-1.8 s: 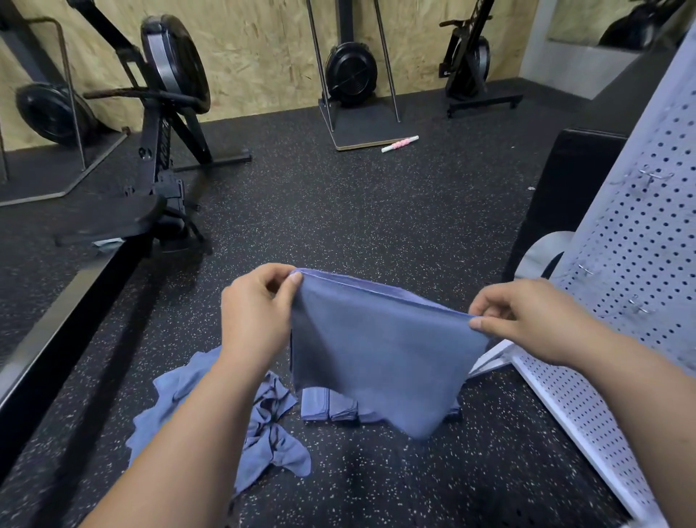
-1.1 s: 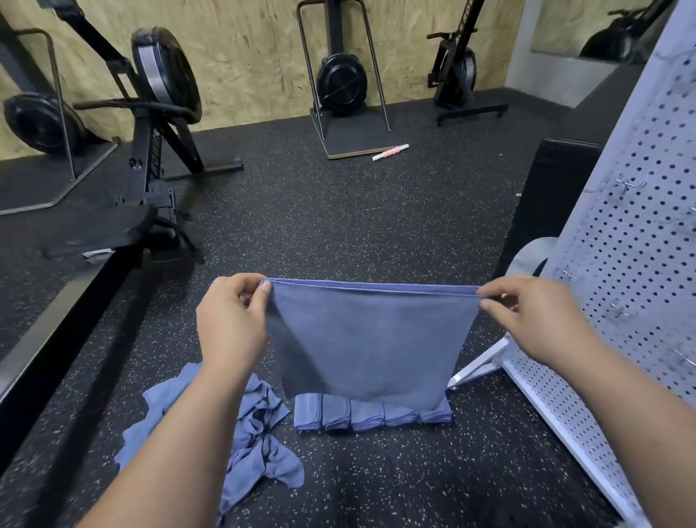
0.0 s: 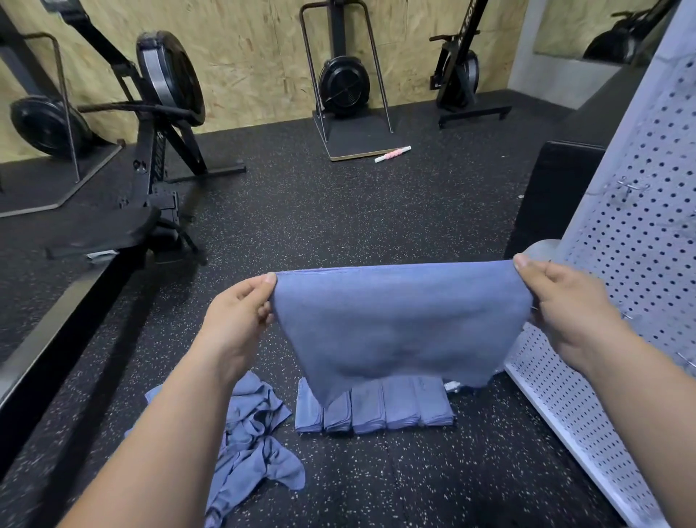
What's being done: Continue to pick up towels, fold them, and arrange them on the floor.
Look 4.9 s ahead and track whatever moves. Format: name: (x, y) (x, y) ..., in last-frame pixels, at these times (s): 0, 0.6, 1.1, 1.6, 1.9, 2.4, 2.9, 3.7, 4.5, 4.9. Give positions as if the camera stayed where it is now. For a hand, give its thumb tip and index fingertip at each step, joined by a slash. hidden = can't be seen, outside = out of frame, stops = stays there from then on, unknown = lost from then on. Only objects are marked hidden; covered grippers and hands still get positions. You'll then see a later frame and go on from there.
blue towel: (397, 324) (392, 363) (389, 375) (385, 371) (400, 359) (386, 343) (387, 362) (400, 402) (372, 351) (368, 335)
left hand: (273, 278)/(284, 285) (354, 316)/(352, 317) (382, 326)/(379, 323) (375, 327)/(395, 322) (365, 336)/(367, 323) (341, 312)/(339, 315) (335, 315)/(338, 298) (386, 344)/(386, 336) (323, 287)/(324, 280) (301, 275)/(304, 273)
right hand: (512, 252)/(500, 273) (424, 309)/(424, 306) (395, 320)/(396, 319) (389, 338)/(388, 322) (415, 312)/(410, 308) (442, 313)/(442, 310) (435, 320)/(441, 320) (393, 343)/(394, 341) (418, 374)/(430, 365) (436, 383)/(441, 360)

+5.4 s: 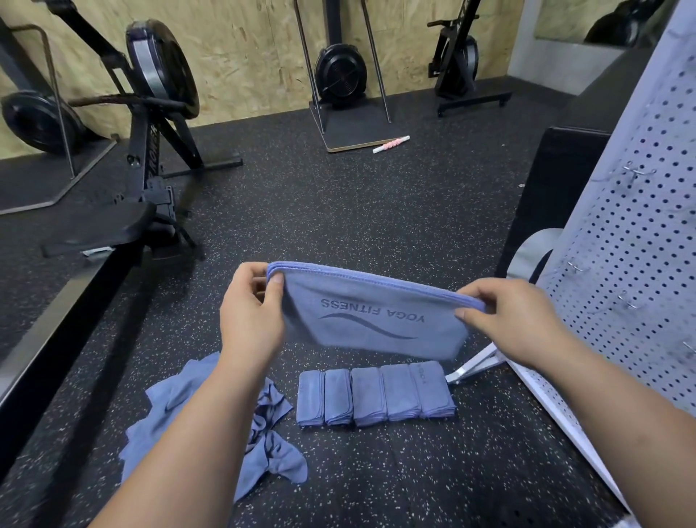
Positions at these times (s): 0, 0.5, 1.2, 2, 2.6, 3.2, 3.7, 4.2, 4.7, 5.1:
blue towel: (372, 311) (381, 297) (390, 317) (395, 314) (394, 319) (394, 290) (392, 322) (389, 317) (385, 317) (404, 309)
left hand: (275, 273)/(277, 275) (272, 269)/(275, 275) (288, 292)/(269, 267) (310, 310)/(314, 287) (309, 295)/(308, 298) (298, 281)/(295, 276) (325, 307)/(320, 308) (381, 330)/(377, 315) (377, 319)/(364, 309) (374, 318)/(369, 299)
right hand: (457, 313)/(457, 310) (478, 261)/(475, 275) (470, 289)/(483, 252) (475, 307)/(468, 280) (469, 283)/(470, 287) (486, 271)/(486, 268) (467, 293)/(473, 293) (402, 329)/(406, 317) (420, 317)/(408, 306) (423, 302)/(423, 295)

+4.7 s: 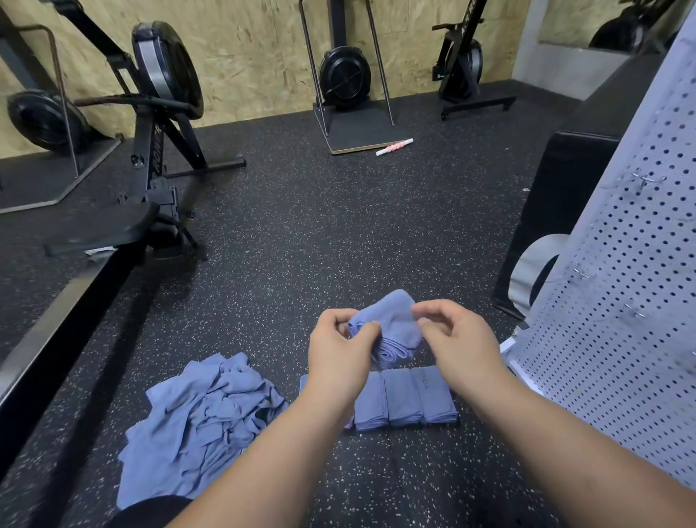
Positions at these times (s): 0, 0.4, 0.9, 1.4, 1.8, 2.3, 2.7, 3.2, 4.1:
blue towel: (389, 324) (408, 316) (393, 342) (429, 372) (438, 432) (436, 404) (429, 378) (432, 381) (428, 388)
left hand: (381, 325)/(368, 315) (378, 324)/(372, 304) (388, 322)/(367, 282) (422, 367)/(419, 343) (435, 444)/(430, 406) (434, 421)/(428, 384) (429, 396)/(422, 365) (433, 402)/(423, 369) (276, 473)/(259, 439)
right hand: (424, 323)/(412, 313) (427, 308)/(427, 301) (404, 339)/(406, 291) (438, 386)/(431, 346) (460, 452)/(441, 405) (448, 419)/(438, 383) (444, 394)/(436, 363) (449, 400)/(439, 369) (333, 423)/(336, 388)

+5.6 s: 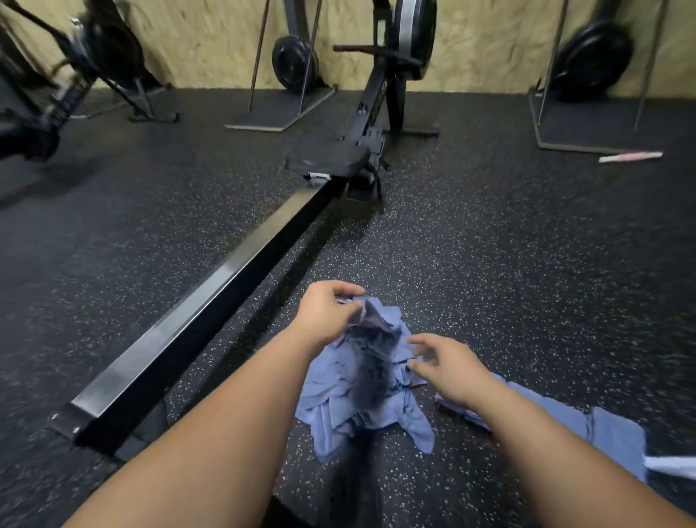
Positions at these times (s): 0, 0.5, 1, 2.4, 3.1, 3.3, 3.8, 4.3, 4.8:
blue towel: (370, 354) (451, 347) (616, 504) (618, 419) (639, 389) (640, 425) (608, 362) (611, 328) (606, 351)
left hand: (359, 305)/(363, 298) (466, 277)/(478, 237) (624, 351)/(628, 343) (616, 318)/(616, 319) (613, 331)/(624, 323) (626, 336)/(630, 331) (547, 269)/(548, 275) (497, 237)/(499, 240) (526, 268)/(526, 263)
right hand: (410, 364)/(405, 340) (481, 300)/(476, 301) (648, 349)/(644, 366) (635, 327)/(642, 332) (632, 333)/(638, 338) (630, 336)/(641, 343) (672, 338)/(685, 343) outside outside

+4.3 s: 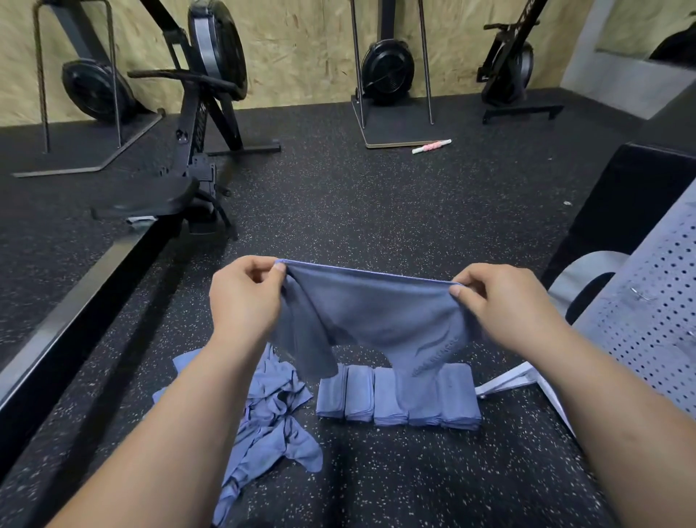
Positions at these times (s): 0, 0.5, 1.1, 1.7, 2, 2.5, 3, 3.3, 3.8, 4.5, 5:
blue towel: (381, 318) (381, 339) (386, 385) (399, 381) (402, 379) (378, 357) (381, 318) (382, 330) (393, 324) (399, 346) (408, 287)
left hand: (279, 263)/(281, 266) (313, 284)/(312, 279) (375, 309)/(378, 291) (383, 317)/(386, 295) (380, 317)/(382, 304) (318, 276)/(317, 279) (288, 274)/(285, 280) (287, 276)/(285, 280) (285, 293)/(283, 294) (262, 280)/(265, 277) (284, 250)/(292, 252)
right hand: (453, 286)/(457, 295) (438, 283)/(433, 282) (396, 314)/(402, 316) (393, 314)/(387, 314) (394, 319)/(399, 327) (428, 322)/(432, 321) (478, 313)/(480, 308) (494, 305)/(498, 303) (497, 278)/(502, 270) (496, 278)/(495, 279) (539, 240)/(530, 247)

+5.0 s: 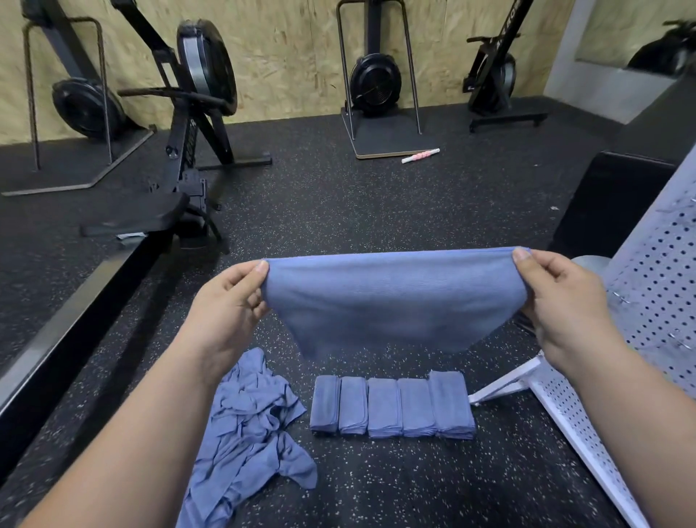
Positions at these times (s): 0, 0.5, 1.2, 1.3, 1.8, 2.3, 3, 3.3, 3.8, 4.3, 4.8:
blue towel: (391, 299) (390, 361) (386, 377) (381, 374) (399, 342) (382, 343) (387, 348) (380, 345) (401, 384) (355, 325) (360, 306)
left hand: (268, 266)/(276, 268) (346, 302)/(343, 304) (375, 317)/(383, 315) (371, 318)/(387, 317) (332, 324)/(340, 315) (327, 311)/(327, 311) (335, 312)/(332, 312) (320, 300)/(325, 300) (382, 322)/(384, 313) (279, 254)/(282, 252) (246, 273)/(252, 268)
right hand: (517, 249)/(509, 256) (430, 290)/(431, 291) (386, 319)/(384, 313) (382, 325)/(383, 315) (426, 296)/(420, 289) (433, 305)/(429, 303) (443, 300)/(444, 301) (430, 308)/(434, 311) (393, 333)/(392, 323) (413, 365)/(414, 351) (449, 278)/(445, 272)

